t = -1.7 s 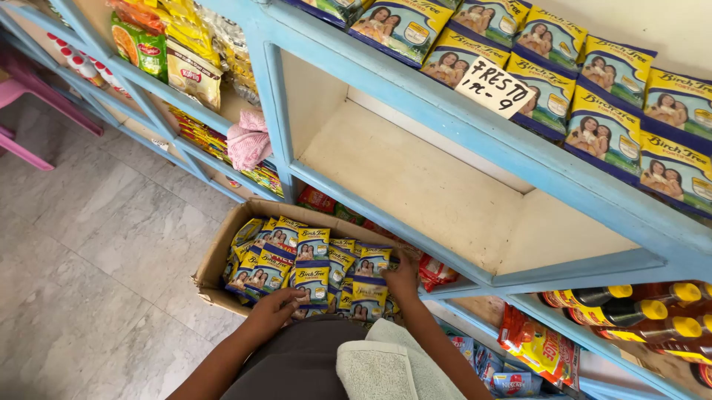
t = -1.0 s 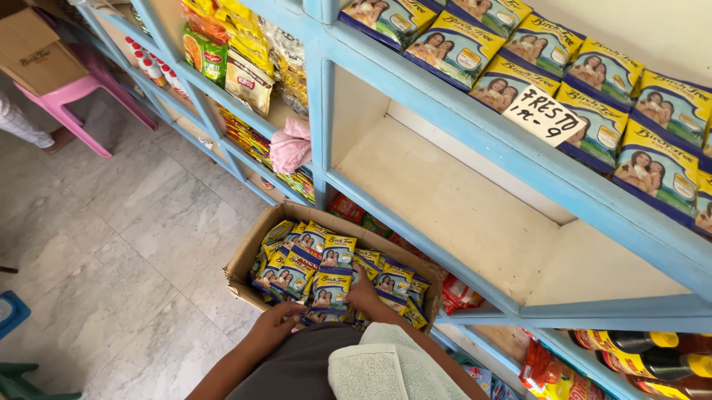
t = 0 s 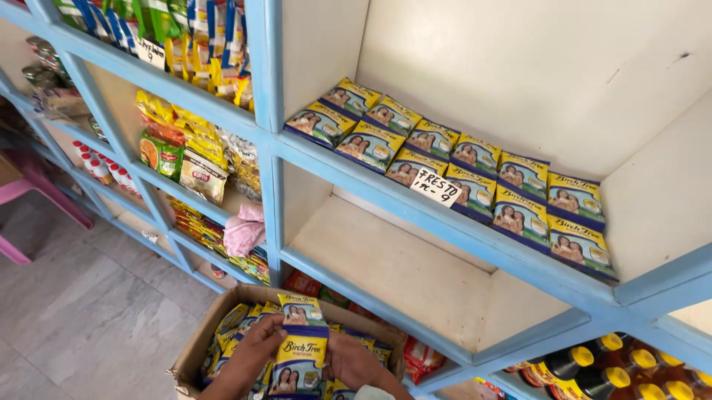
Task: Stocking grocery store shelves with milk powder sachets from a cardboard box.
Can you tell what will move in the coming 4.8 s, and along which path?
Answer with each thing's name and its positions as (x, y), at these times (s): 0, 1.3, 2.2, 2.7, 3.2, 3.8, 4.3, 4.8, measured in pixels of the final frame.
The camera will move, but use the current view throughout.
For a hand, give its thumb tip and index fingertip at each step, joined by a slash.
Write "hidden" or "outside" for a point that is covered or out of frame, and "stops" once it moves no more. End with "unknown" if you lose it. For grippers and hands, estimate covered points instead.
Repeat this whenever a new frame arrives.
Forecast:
yellow-blue Birch Tree twin milk sachet: (300, 342) (387, 175) (453, 86) (434, 112) (422, 142) (413, 156) (414, 152) (407, 147)
left hand: (283, 332)/(291, 323) (337, 234)/(336, 218) (383, 143)/(381, 120) (383, 158)/(385, 131) (386, 167)/(394, 157) (387, 177)/(396, 164) (379, 182)/(395, 164) (330, 227)/(345, 206)
right hand: (328, 348)/(310, 334) (416, 164)/(405, 145) (480, 70)/(477, 61) (464, 89)/(461, 99) (443, 124)/(444, 132) (414, 145)/(402, 131) (407, 151)/(404, 131) (398, 155)/(406, 129)

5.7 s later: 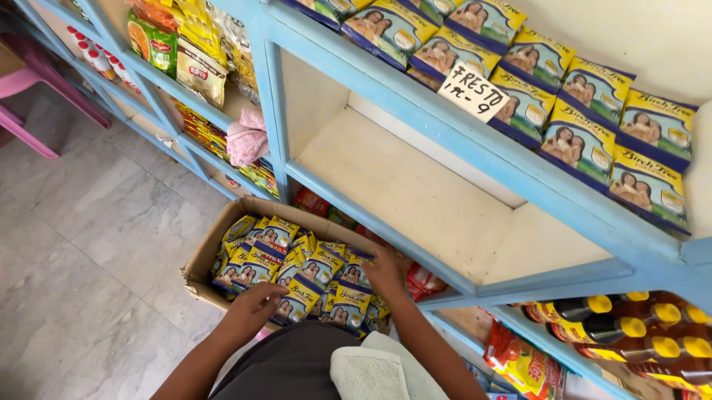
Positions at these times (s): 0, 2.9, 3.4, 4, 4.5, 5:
yellow-blue Birch Tree twin milk sachet: hidden hidden hidden (369, 208) (563, 16) outside

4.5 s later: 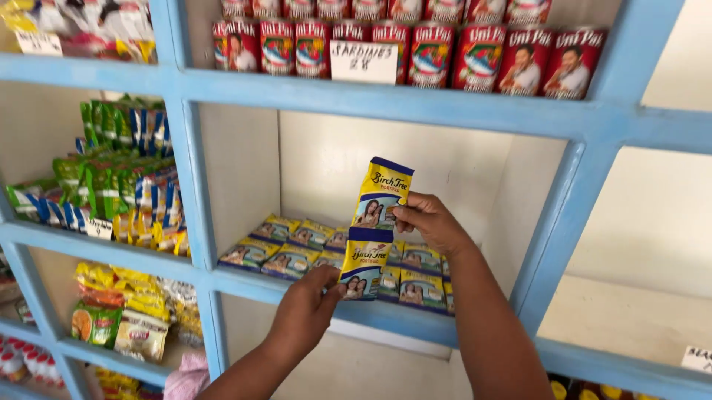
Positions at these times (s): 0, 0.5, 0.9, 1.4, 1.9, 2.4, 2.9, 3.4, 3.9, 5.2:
yellow-blue Birch Tree twin milk sachet: (373, 231) (387, 214) (387, 220) (386, 252) (380, 260) (376, 263) (378, 259) (377, 263) (370, 259) (370, 259)
left hand: (341, 288)/(339, 279) (354, 252)/(354, 230) (351, 252)/(357, 235) (352, 261)/(360, 257) (370, 293)/(371, 286) (381, 313)/(383, 289) (393, 323)/(388, 292) (368, 356)/(376, 333) outside outside
right hand: (393, 213)/(386, 212) (410, 196)/(413, 206) (410, 203)/(412, 211) (400, 232)/(401, 237) (402, 236)/(406, 235) (389, 260)/(387, 243) (376, 259)/(378, 241) (376, 257)/(374, 240) (388, 229)/(390, 216) outside

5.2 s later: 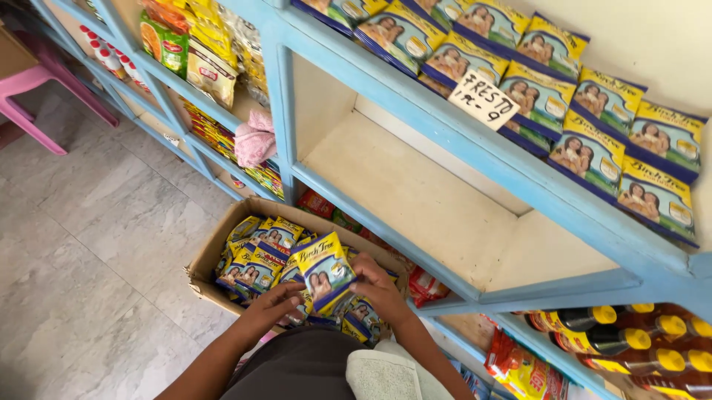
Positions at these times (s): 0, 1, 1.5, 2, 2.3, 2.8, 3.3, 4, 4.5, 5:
yellow-blue Birch Tree twin milk sachet: (325, 278) (331, 278) (353, 276) (349, 282) (341, 277) (374, 260) (380, 262) (377, 267) (378, 258) (443, 250)
left hand: (295, 299)/(303, 291) (325, 267)/(328, 263) (342, 266)/(347, 259) (345, 261)/(346, 258) (339, 254)/(340, 254) (342, 289)/(346, 266) (341, 283)/(334, 289) (319, 282)/(325, 291) (333, 289)/(337, 283) (355, 264)/(360, 258)
right hand: (353, 285)/(352, 282) (345, 295)/(337, 265) (369, 264)/(356, 257) (369, 260)/(359, 264) (359, 276)/(354, 265) (393, 253)/(382, 246) (406, 253)/(399, 242) (410, 258)/(400, 247) (413, 255)/(405, 242) (462, 265)/(458, 259)

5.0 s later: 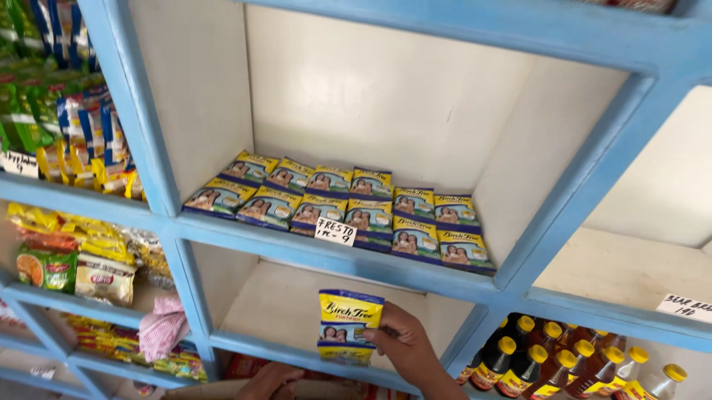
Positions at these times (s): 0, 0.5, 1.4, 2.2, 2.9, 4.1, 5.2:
yellow-blue Birch Tree twin milk sachet: (348, 328) (394, 258) (425, 199) (455, 194) (449, 218) (459, 211) (459, 211)
left hand: (292, 383)/(295, 374) (333, 342)/(336, 318) (399, 284)/(407, 275) (436, 248)/(444, 243) (381, 332)/(396, 322) outside outside
right hand: (366, 334)/(362, 330) (422, 254)/(415, 248) (451, 171)/(445, 172) (470, 167)/(475, 166) (427, 201)/(434, 190) (328, 371)/(331, 359) outside/(311, 372)

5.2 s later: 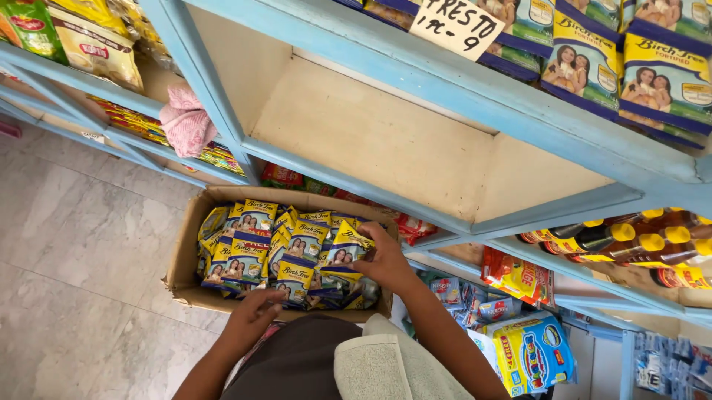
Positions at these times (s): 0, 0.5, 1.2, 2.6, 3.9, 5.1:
yellow-blue Birch Tree twin milk sachet: (345, 258) (319, 273) (315, 264) (360, 230) (511, 151) outside
left hand: (279, 307)/(284, 295) (318, 280)/(318, 261) (310, 260)/(318, 255) (335, 273)/(333, 263) (411, 220)/(417, 173) (562, 95)/(572, 57)
right hand: (353, 266)/(359, 230) (328, 272)/(330, 247) (322, 286)/(319, 268) (383, 222)/(375, 216) (556, 142)/(549, 132) outside

